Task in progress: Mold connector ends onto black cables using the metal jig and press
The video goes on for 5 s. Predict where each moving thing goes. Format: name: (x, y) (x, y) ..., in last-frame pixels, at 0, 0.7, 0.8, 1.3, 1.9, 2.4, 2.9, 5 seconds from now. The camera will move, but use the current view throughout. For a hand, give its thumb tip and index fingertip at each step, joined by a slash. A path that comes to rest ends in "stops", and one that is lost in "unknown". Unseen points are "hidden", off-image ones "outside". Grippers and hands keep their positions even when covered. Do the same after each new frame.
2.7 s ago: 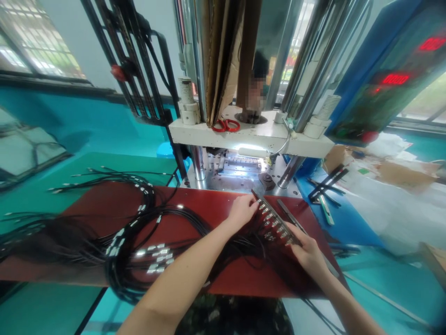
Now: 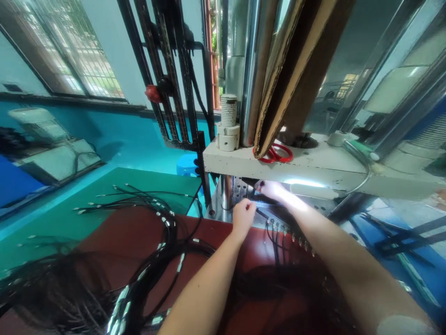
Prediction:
metal jig bar: (280, 228) (293, 236) (292, 237) (284, 215) (289, 215) (312, 219) (314, 233) hidden
bundle of black cables: (240, 277) (235, 276) (236, 278) (228, 272) (227, 286) (232, 273) (251, 274) hidden
left hand: (252, 202)/(253, 210) (280, 224)/(267, 241) (286, 236)/(268, 253) (290, 288)/(275, 255) (282, 301)/(281, 286) (268, 256)/(273, 253) (300, 275)/(305, 264) unknown
right hand: (256, 186)/(257, 189) (329, 255)/(315, 249) (322, 250)/(312, 245) (315, 224)/(310, 221) (323, 230)/(308, 221) (338, 250)/(323, 238) (346, 270)/(332, 256) unknown

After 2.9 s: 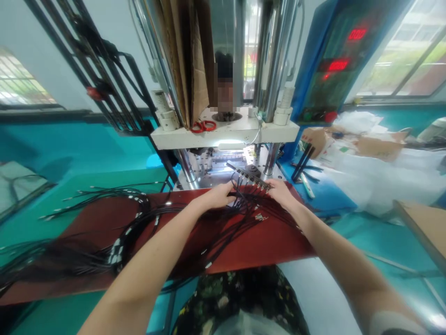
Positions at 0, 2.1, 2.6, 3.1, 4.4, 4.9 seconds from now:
metal jig bar: (249, 177) hidden (257, 178) (244, 166) (230, 160) (227, 162)
bundle of black cables: (208, 209) hidden (157, 219) (186, 229) (203, 189) (203, 194)

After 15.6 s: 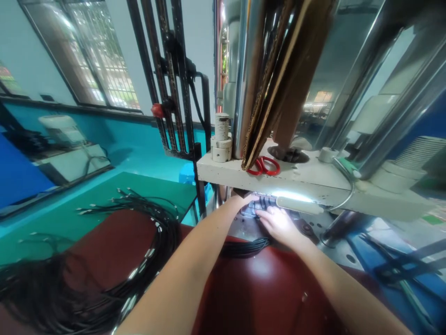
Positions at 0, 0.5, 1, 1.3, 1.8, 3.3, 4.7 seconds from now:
bundle of black cables: (231, 249) (226, 249) (228, 250) (222, 253) (201, 259) (187, 263) (229, 255)

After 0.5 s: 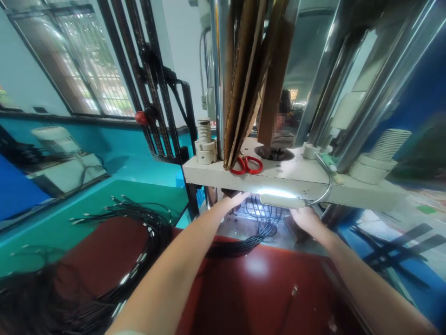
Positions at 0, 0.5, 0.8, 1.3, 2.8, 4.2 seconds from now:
bundle of black cables: (220, 249) (220, 250) (214, 252) (192, 260) (180, 265) (221, 255)
left hand: (250, 193)/(247, 194) (251, 195)/(250, 198) (245, 235)/(245, 239) (202, 265)/(204, 266) (163, 294)/(167, 298) (236, 260)/(233, 253)

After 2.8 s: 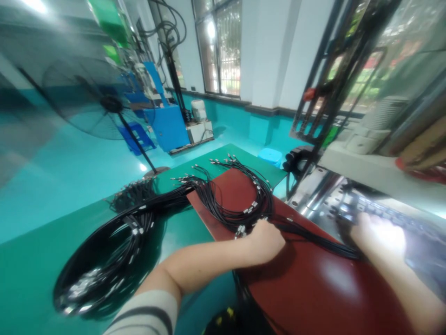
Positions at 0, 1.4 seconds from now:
bundle of black cables: (275, 228) (319, 246)
left hand: (271, 239)/(271, 244) (337, 262)/(333, 253)
right hand: (356, 223)/(353, 221) (428, 266)/(413, 256)

